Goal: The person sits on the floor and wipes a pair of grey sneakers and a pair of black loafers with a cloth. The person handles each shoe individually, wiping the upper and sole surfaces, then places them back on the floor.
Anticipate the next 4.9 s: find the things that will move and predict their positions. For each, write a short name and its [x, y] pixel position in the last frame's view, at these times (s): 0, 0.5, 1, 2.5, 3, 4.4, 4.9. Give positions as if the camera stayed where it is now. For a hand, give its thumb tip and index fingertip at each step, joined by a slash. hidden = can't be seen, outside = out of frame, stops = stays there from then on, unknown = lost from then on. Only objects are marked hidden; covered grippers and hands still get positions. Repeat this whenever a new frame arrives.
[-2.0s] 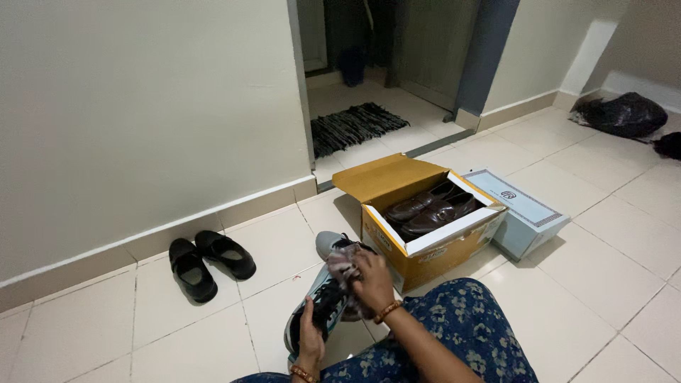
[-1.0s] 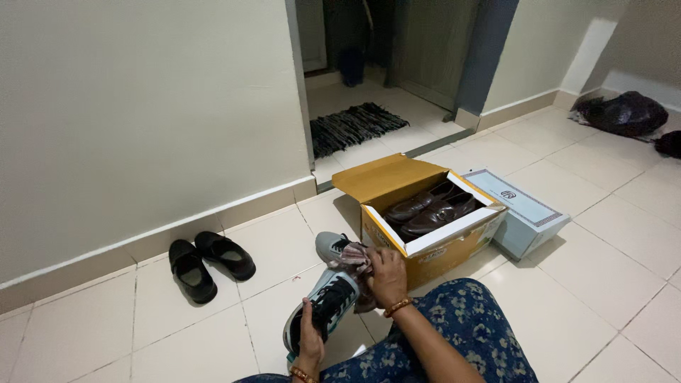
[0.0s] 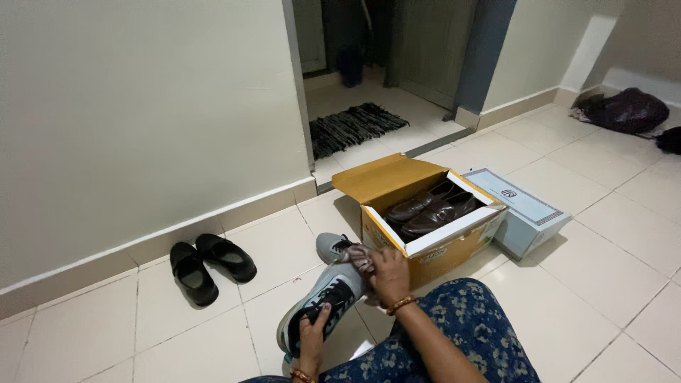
pink checked cloth: [360, 261] [320, 302] [358, 268] [351, 274] [337, 324] [356, 277] [325, 306]
grey sneaker with black laces: [322, 305] [308, 319] [318, 299] [314, 306] [302, 291] [306, 287] [296, 291]
left hand: [324, 308]/[323, 312] [349, 333]/[352, 320] [339, 329]/[335, 324] [341, 307]/[322, 322] [295, 304]/[304, 300] [290, 301]/[293, 296] [281, 308]/[287, 299]
right hand: [376, 275]/[372, 253] [336, 316]/[324, 298] [366, 280]/[364, 259] [360, 289]/[362, 266] [328, 315]/[327, 311] [359, 257]/[362, 251] [334, 331]/[326, 308]

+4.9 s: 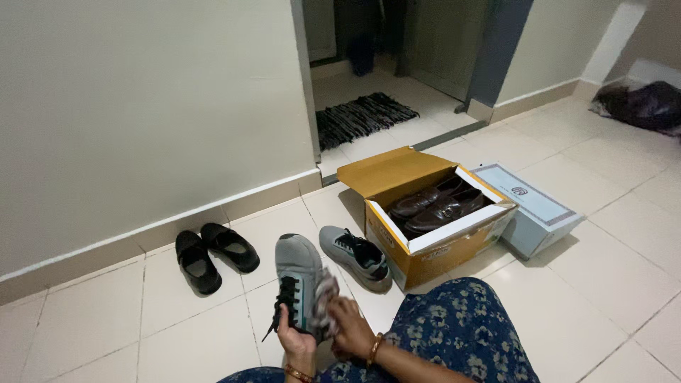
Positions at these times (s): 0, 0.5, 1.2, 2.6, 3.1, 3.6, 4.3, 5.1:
pink checked cloth: [326, 303] [363, 312] [369, 307] [365, 297] [358, 305] [355, 317] [362, 293] [332, 322]
grey sneaker with black laces: [297, 287] [305, 299] [329, 262] [329, 256] stops
grey sneaker with black laces: [355, 256] [355, 256] [388, 223] [355, 246] stops
black loafer: [230, 247] [230, 247] [230, 247] [239, 249] [266, 252] [281, 295] [302, 275] [300, 276]
black loafer: [198, 263] [198, 263] [198, 263] [208, 253] [233, 251] [244, 290] [236, 339] [236, 339]
left hand: [281, 303]/[287, 295] [295, 296]/[301, 290] [347, 241]/[349, 246] [258, 261]/[235, 243] [273, 280]/[261, 267] [278, 308]/[268, 299] [300, 280]/[298, 269] [295, 301]/[296, 283]
right hand: [333, 329]/[327, 306] [381, 313]/[373, 305] [385, 317]/[380, 318] [372, 308]/[364, 305] [368, 313]/[360, 308] [370, 325]/[363, 316] [378, 289]/[378, 266] [334, 342]/[336, 311]

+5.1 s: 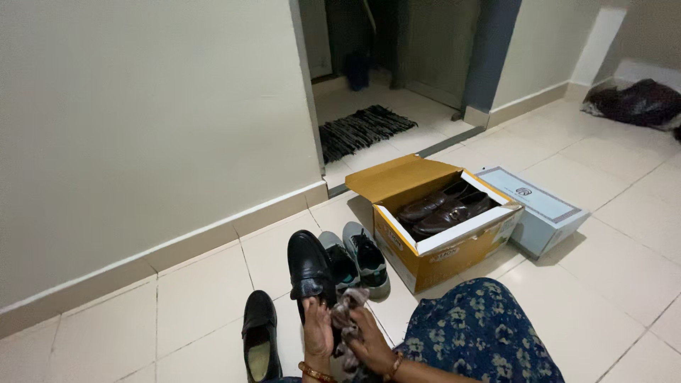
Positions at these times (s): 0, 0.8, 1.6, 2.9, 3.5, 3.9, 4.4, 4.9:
pink checked cloth: [347, 319] [358, 299] [374, 252] [351, 271] [354, 345] [351, 314] [352, 284] [344, 345]
black loafer: [312, 279] [327, 288] [351, 300] [338, 308] [318, 288] [319, 290] [332, 290] [301, 296]
left hand: [312, 299]/[311, 284] [313, 302]/[328, 289] [357, 305]/[365, 307] [329, 303]/[342, 300] [294, 306]/[315, 288] [295, 304]/[316, 287] [306, 301]/[330, 288] [273, 313]/[292, 292]
right hand: [350, 338]/[350, 308] [369, 315]/[364, 294] [378, 272]/[372, 247] [368, 295]/[364, 275] [353, 338]/[348, 319] [350, 307]/[350, 295] [354, 278]/[351, 257] [354, 360]/[340, 333]

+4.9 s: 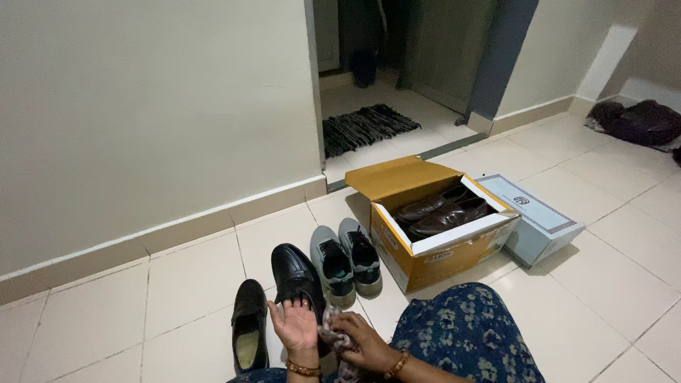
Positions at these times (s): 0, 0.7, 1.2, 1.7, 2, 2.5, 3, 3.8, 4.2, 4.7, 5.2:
pink checked cloth: [336, 338] [345, 316] [355, 263] [339, 346] [358, 316] [357, 270] [388, 267] [355, 283] [325, 298] [342, 271] [364, 261]
black loafer: [298, 287] [311, 279] [335, 288] [311, 283] [328, 284] [324, 313] [341, 310] [331, 303] [373, 297] [322, 304] [332, 303]
left hand: [267, 303]/[288, 283] [280, 295]/[305, 277] [317, 298]/[326, 293] [294, 297]/[304, 288] [326, 301]/[328, 290] [348, 306]/[352, 296] [364, 310]/[367, 309] [375, 333]/[372, 316] [366, 340]/[359, 320] [361, 317]/[355, 295] [356, 306]/[347, 304]
right hand: [346, 354]/[333, 327] [347, 310]/[340, 295] [352, 255]/[359, 238] [342, 360]/[333, 332] [362, 321]/[361, 296] [359, 300]/[345, 272] [386, 292]/[379, 267] [368, 293]/[353, 282] [300, 342]/[296, 329] [352, 285]/[339, 267] [367, 295]/[359, 269]

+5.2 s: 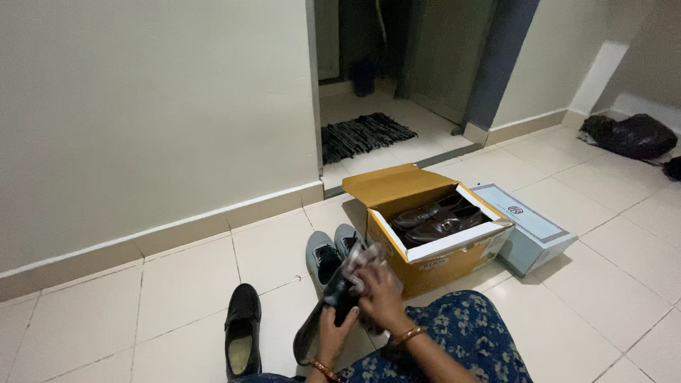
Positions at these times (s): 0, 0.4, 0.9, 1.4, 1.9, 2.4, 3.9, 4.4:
pink checked cloth: [363, 265] [341, 324] [337, 284] [344, 344] [344, 348] [361, 354] [341, 324] [365, 299]
black loafer: [330, 306] [316, 285] [311, 285] [292, 286] [303, 281] [318, 283] [304, 305] [304, 311]
left hand: [354, 310]/[345, 308] [308, 302]/[314, 296] [312, 302]/[316, 298] [271, 302]/[282, 293] [318, 304]/[312, 289] [355, 333]/[356, 315] [278, 307]/[306, 291] [277, 303]/[296, 293]
right hand: [365, 299]/[358, 272] [343, 343]/[339, 319] [338, 286]/[334, 262] [345, 351]/[340, 336] [328, 343]/[337, 302] [347, 328]/[344, 308] [359, 350]/[342, 330] [371, 310]/[371, 279]

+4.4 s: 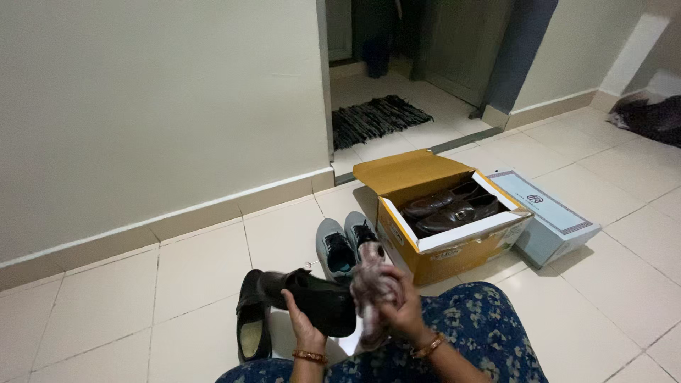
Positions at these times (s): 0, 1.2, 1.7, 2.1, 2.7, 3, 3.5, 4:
pink checked cloth: [371, 290] [341, 316] [348, 322] [356, 304] [347, 355] [341, 356] [348, 332] [321, 306]
black loafer: [311, 299] [286, 308] [306, 299] [304, 297] [298, 305] [295, 305] [298, 307] [311, 282]
left hand: [284, 291]/[303, 281] [265, 304]/[274, 326] [277, 292]/[315, 275] [283, 293]/[322, 275] [278, 277]/[312, 261] [279, 278]/[311, 262] [288, 284]/[316, 271] [298, 289]/[322, 278]
right hand: [378, 301]/[378, 270] [340, 328]/[341, 308] [347, 305]/[345, 293] [362, 284]/[362, 264] [333, 360]/[320, 308] [329, 361]/[321, 306] [338, 339]/[333, 308] [320, 357]/[318, 317]

